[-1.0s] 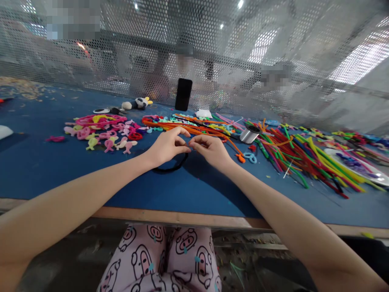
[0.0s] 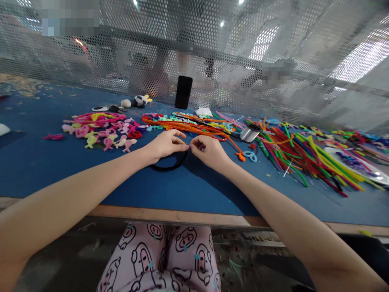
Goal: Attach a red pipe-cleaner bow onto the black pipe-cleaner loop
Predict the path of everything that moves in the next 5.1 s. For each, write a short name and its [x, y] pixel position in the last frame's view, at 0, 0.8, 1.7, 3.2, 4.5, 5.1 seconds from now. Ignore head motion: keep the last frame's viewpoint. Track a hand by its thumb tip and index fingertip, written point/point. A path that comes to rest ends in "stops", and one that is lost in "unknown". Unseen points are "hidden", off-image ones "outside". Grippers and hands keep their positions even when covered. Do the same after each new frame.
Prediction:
left hand: [190, 149]/[186, 139] [192, 145]/[184, 139] [188, 148]/[187, 137] [187, 141]/[181, 131] [184, 146]/[185, 140] [179, 147]/[184, 145]
right hand: [191, 147]/[190, 149] [189, 148]/[187, 150] [190, 151]/[191, 151] [196, 141]/[206, 137] [199, 152]/[200, 155] [197, 154]/[197, 160]

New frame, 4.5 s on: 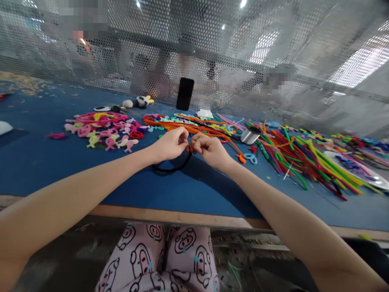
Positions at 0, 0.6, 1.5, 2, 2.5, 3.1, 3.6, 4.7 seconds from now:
black pipe-cleaner loop: [171, 157] [167, 159] [165, 154] [164, 152] [164, 150] [162, 152] stops
large scissors with red and yellow handles: [211, 124] [211, 124] [211, 124] [220, 124] [231, 125] [217, 133] [205, 134] [229, 153]
left hand: [186, 147]/[186, 142] [180, 148]/[185, 146] [187, 144]/[186, 147] [185, 136]/[183, 140] [185, 134]/[183, 137] [175, 124]/[184, 117] [177, 129]/[181, 114] [173, 145]/[180, 143]
right hand: [200, 153]/[201, 156] [198, 156]/[198, 161] [220, 143]/[222, 144] [246, 117]/[241, 119] [275, 111]/[259, 117] [247, 124]/[245, 127] [229, 132]/[229, 130] [233, 161]/[241, 157]

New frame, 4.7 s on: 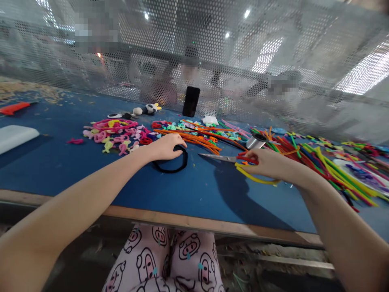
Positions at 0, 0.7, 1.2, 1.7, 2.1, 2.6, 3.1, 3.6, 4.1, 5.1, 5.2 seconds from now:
black pipe-cleaner loop: [170, 158] [180, 159] [180, 162] [179, 162] [179, 162] [168, 157] [171, 150] [174, 155] [165, 168] stops
large scissors with red and yellow handles: [235, 161] [238, 168] [235, 167] [234, 168] [235, 170] [226, 162] [218, 156] stops
left hand: [181, 151]/[186, 149] [189, 144]/[188, 143] [191, 143]/[191, 143] [191, 145]/[191, 144] [191, 145]/[191, 145] [181, 141]/[182, 141] [182, 132]/[181, 133] [183, 140]/[184, 138] [190, 140]/[196, 144] [181, 111]/[176, 124] [181, 106]/[176, 120]
right hand: [239, 168]/[246, 164] [236, 181]/[244, 182] [235, 181]/[244, 185] [234, 183]/[242, 185] [233, 184]/[244, 187] unknown

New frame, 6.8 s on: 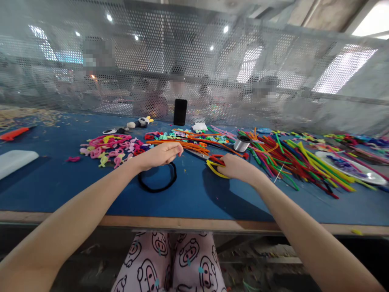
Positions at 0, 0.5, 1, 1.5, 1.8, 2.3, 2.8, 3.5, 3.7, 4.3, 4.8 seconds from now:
black pipe-cleaner loop: [157, 176] [157, 176] [157, 176] [157, 176] [157, 176] [157, 176] [157, 176] [157, 176] [157, 176] [157, 176] [153, 169]
large scissors with red and yellow handles: [207, 159] [219, 170] [223, 167] [218, 166] [217, 163] [229, 144] [222, 167] [215, 164] [217, 158] [205, 148] [202, 146]
left hand: [183, 148]/[179, 157] [180, 142]/[176, 151] [179, 139]/[176, 148] [181, 143]/[178, 152] [181, 144]/[178, 153] [176, 137]/[175, 146] [178, 140]/[177, 149] [181, 144]/[178, 153] [180, 143]/[178, 152] [166, 124]/[166, 134] [156, 116]/[157, 127]
right hand: [218, 166]/[224, 171] [217, 181]/[230, 183] [222, 171]/[229, 192] [219, 165]/[231, 190] [214, 160]/[225, 182] [221, 140]/[230, 155] [230, 164]/[235, 196] [216, 160]/[224, 186] [215, 156]/[224, 177] [203, 149]/[205, 147] [167, 182]/[163, 183]

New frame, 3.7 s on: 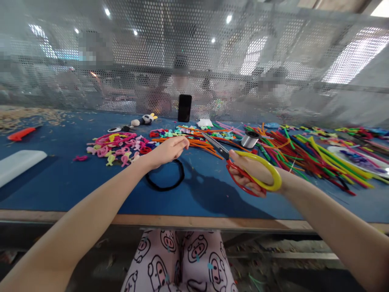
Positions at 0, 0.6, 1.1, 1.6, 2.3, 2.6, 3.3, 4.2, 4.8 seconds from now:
black pipe-cleaner loop: [165, 174] [165, 174] [162, 168] [168, 158] [172, 164] [165, 166] [196, 127] [177, 137] [175, 136]
large scissors with red and yellow handles: [229, 156] [213, 146] stops
left hand: [188, 140]/[187, 150] [174, 122]/[174, 132] [164, 113]/[164, 125] [160, 113]/[161, 125] [153, 107]/[157, 117] [151, 106]/[156, 118] [146, 112]/[154, 122] [187, 148]/[171, 110] [179, 138]/[182, 137]
right hand: [226, 154]/[235, 176] [211, 146]/[213, 144] [177, 181]/[172, 182] [190, 155]/[187, 157] [187, 142]/[185, 151] [183, 144]/[175, 163] [203, 137]/[195, 138] [193, 152]/[184, 152] [196, 151]/[186, 153]

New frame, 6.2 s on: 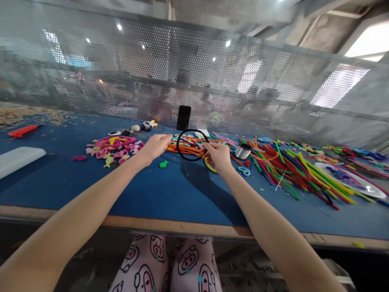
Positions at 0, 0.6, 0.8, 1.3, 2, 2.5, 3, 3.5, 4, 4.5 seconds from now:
black pipe-cleaner loop: [193, 145] [184, 166] [183, 169] [188, 164] [191, 162] [189, 166] [186, 168] [192, 173] [193, 175] [195, 176]
left hand: [173, 135]/[165, 146] [179, 152]/[171, 157] [182, 154]/[173, 159] [176, 145]/[175, 153] [180, 155]/[179, 160] [180, 153]/[183, 156] [180, 153]/[179, 157] [198, 188]/[198, 160] [197, 191]/[198, 164] [197, 194]/[199, 161]
right hand: [202, 143]/[202, 150] [179, 160]/[180, 147] [172, 164]/[169, 160] [185, 148]/[180, 154] [200, 138]/[197, 144] [201, 136]/[199, 144] [203, 134]/[200, 143] [193, 142]/[189, 151] [193, 140]/[188, 149] [196, 136]/[193, 145]

